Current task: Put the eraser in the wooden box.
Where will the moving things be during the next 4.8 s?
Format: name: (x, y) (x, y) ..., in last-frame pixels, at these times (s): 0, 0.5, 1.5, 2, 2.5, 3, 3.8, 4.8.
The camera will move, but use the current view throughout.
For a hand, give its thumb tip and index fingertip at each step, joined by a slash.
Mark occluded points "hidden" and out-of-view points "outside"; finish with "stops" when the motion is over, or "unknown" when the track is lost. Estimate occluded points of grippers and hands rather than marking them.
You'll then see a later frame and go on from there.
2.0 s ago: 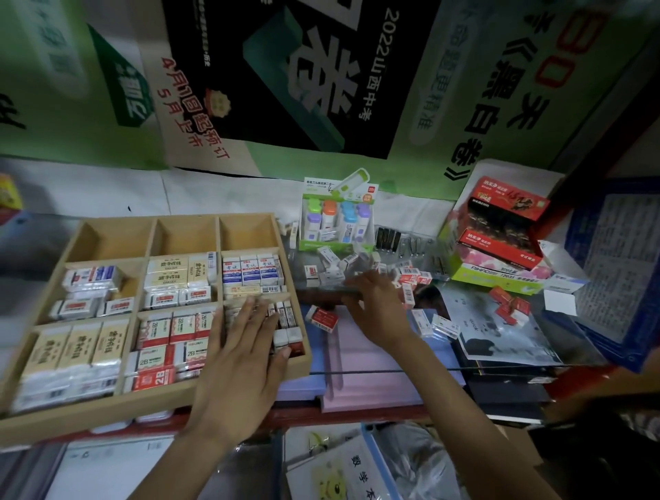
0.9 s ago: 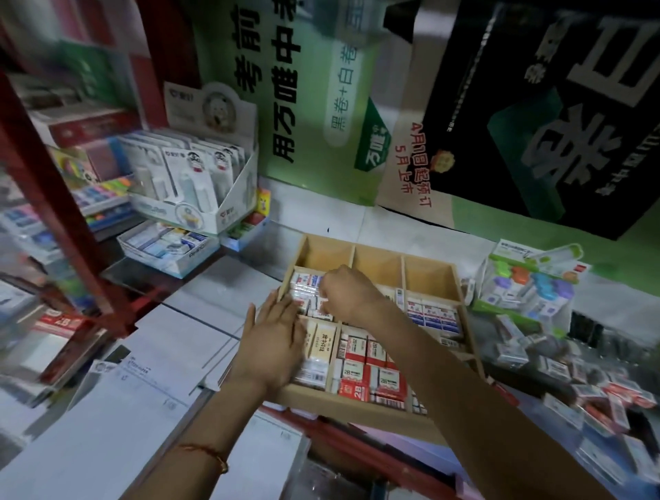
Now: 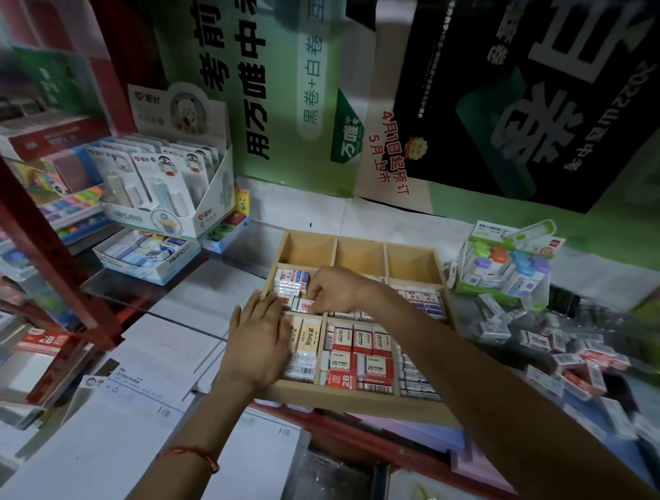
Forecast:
white sleeved eraser: (585, 421) (585, 421) (585, 421) (585, 421) (524, 414) (433, 360) (273, 321) (295, 310)
white sleeved eraser: (544, 380) (544, 380) (544, 380) (544, 380) (544, 380) (535, 377) (307, 285) hidden
left hand: (286, 314)/(283, 291) (286, 316)/(284, 292) (301, 298)/(304, 283) (496, 389)/(511, 371) (564, 413)/(569, 409) (433, 354)/(445, 355) (262, 316)/(273, 318) (275, 300)/(295, 303)
right hand: (307, 309)/(307, 306) (304, 297)/(312, 310) (463, 301)/(450, 295) (615, 445)/(616, 421) (535, 432)/(543, 393) (536, 398)/(542, 382) (312, 288)/(302, 272) (296, 323)/(288, 298)

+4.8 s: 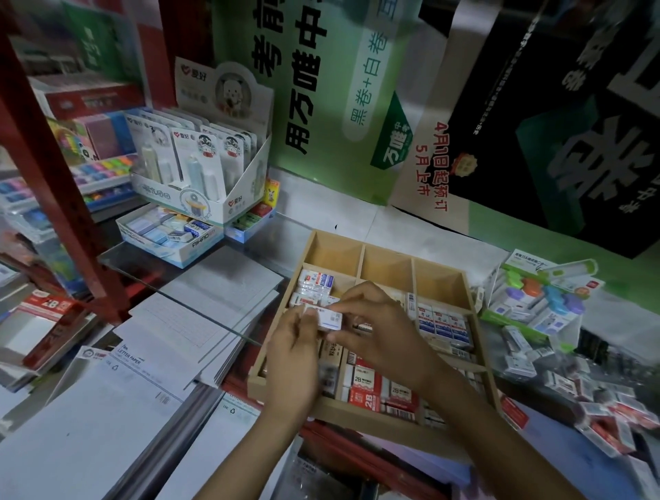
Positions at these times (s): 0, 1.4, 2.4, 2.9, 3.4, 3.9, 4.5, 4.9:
white sleeved eraser: (325, 318) (336, 306) hidden hidden hidden hidden hidden hidden
white barcode eraser: (645, 476) (645, 476) (645, 476) (592, 458) (530, 436) (466, 360) (336, 293) (328, 299)
white barcode eraser: hidden hidden outside (618, 460) (533, 414) (439, 363) (286, 316) (287, 318)
left hand: (307, 304)/(328, 310) (326, 312)/(321, 295) outside/(578, 470) (621, 494)/(629, 481) unknown
right hand: (325, 332)/(319, 304) (350, 288)/(332, 289) outside (634, 468)/(640, 445) (583, 464)/(573, 419) (475, 375)/(487, 355) (348, 296)/(332, 283) (336, 297)/(329, 297)

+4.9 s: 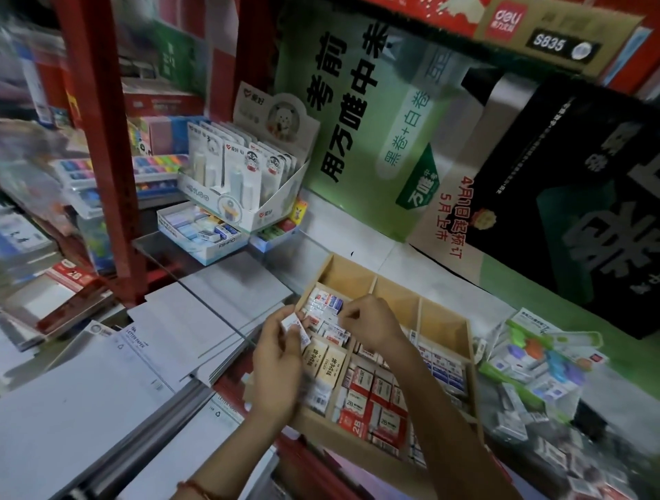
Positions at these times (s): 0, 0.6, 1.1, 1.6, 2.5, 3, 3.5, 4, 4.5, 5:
white barcode eraser: (295, 330) (295, 333) (295, 330) (350, 312) (341, 313) hidden hidden hidden hidden hidden
small white eraser: hidden hidden hidden hidden hidden hidden hidden hidden (500, 365) (359, 302)
left hand: (294, 323)/(300, 306) (291, 324)/(302, 309) (291, 316)/(298, 309) (291, 317)/(302, 312) (292, 321)/(307, 318) (301, 322)/(312, 321) (420, 381)/(425, 369) (401, 373)/(395, 365) (386, 364)/(388, 358) (323, 349)/(325, 338)
right hand: (342, 320)/(335, 319) (331, 318)/(331, 312) (297, 356)/(289, 317) (347, 316)/(346, 300) (349, 315)/(343, 316) (379, 294)/(367, 290) (624, 462)/(606, 447) (513, 448)/(506, 422) (497, 377)/(502, 366) (363, 305)/(359, 309)

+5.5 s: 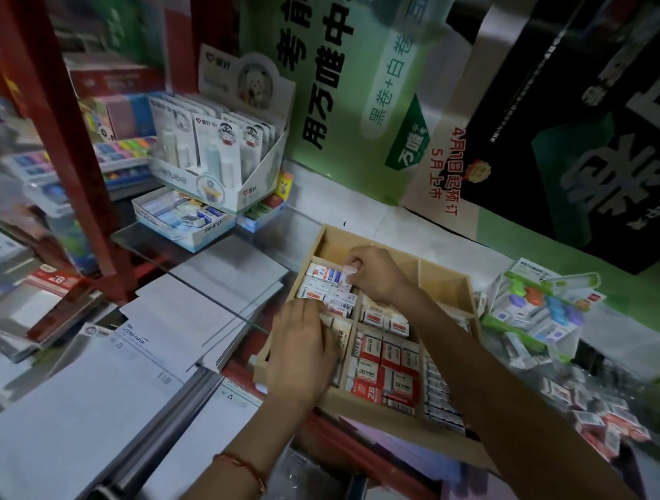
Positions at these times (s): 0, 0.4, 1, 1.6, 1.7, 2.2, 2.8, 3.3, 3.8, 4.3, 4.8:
small white eraser: (515, 344) (515, 344) (515, 344) (515, 344) (515, 344) (519, 323) (359, 276) (348, 276) stops
left hand: (323, 329)/(323, 314) (324, 325)/(323, 314) (322, 323)/(320, 309) (429, 375)/(439, 360) (428, 379)/(430, 364) (426, 373)/(424, 356) (314, 321)/(304, 316) (316, 318)/(306, 314) (318, 317)/(306, 310) (407, 352)/(403, 336) (469, 384)/(454, 362)
right hand: (349, 276)/(343, 264) (351, 274)/(347, 269) (377, 262)/(371, 247) (598, 422)/(587, 420) (559, 393)/(553, 382) (515, 322)/(510, 317) (355, 277)/(363, 279) (345, 282)/(348, 267) (360, 271)/(364, 246) (646, 416)/(635, 412) (583, 445)/(591, 434)

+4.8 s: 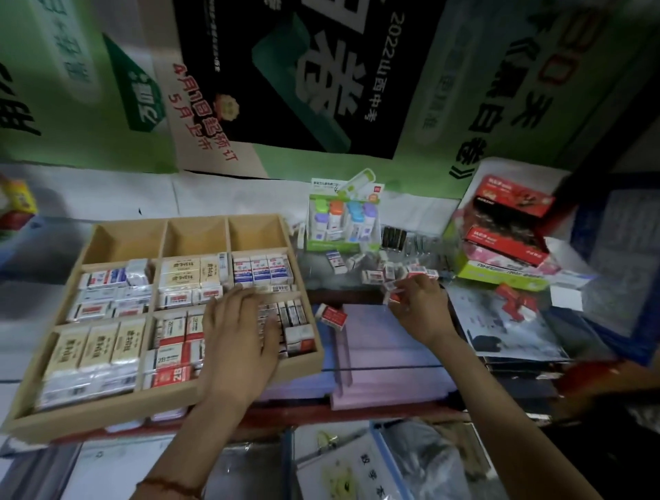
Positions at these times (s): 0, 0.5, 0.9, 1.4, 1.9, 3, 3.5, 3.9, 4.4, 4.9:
red and white 2B eraser: (394, 296) (339, 290) (281, 273) (238, 234) stops
red and white 2B eraser: hidden hidden hidden hidden hidden (417, 259) (289, 274) (251, 222) (246, 234) (246, 234)
red and white 2B eraser: hidden hidden hidden hidden hidden hidden (289, 259) (163, 271) (151, 289) (216, 248)
left hand: (269, 313)/(262, 300) (260, 317)/(267, 299) (97, 345)/(105, 334) (132, 311)/(138, 312) (123, 315)/(124, 306) (320, 332)/(327, 313) (277, 260)/(287, 248) (141, 250)/(151, 253) (146, 281)/(142, 266) (192, 272)/(199, 264)
right hand: (398, 306)/(402, 295) (340, 284)/(339, 287) (287, 282)/(280, 278) (237, 231)/(246, 232) (371, 250)/(367, 240) (405, 267)/(413, 253) (285, 273)/(275, 273) (255, 214)/(256, 222) (257, 212)/(249, 202) (227, 257)/(215, 242)

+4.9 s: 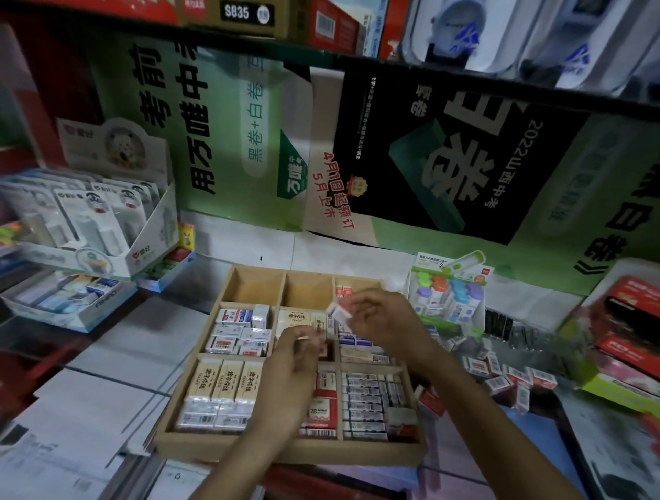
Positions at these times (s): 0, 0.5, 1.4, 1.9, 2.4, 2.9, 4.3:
red and white 2B eraser: (340, 313) (355, 295) stops
red and white 2B eraser: (522, 397) (522, 397) (522, 397) (535, 413) (551, 431) (421, 407) (356, 301)
red and white 2B eraser: (518, 375) (518, 375) hidden hidden (541, 411) (396, 382) (305, 367)
left hand: (319, 333)/(327, 327) (321, 373)/(329, 368) (407, 429)/(424, 415) (430, 431)/(447, 416) (436, 419)/(453, 409) (391, 377)/(404, 369) (323, 364)/(318, 346)
right hand: (345, 322)/(336, 306) (360, 299)/(356, 296) (520, 410)/(504, 363) (529, 419)/(531, 404) (538, 432)/(543, 406) (411, 416)/(418, 386) (324, 353)/(312, 347)

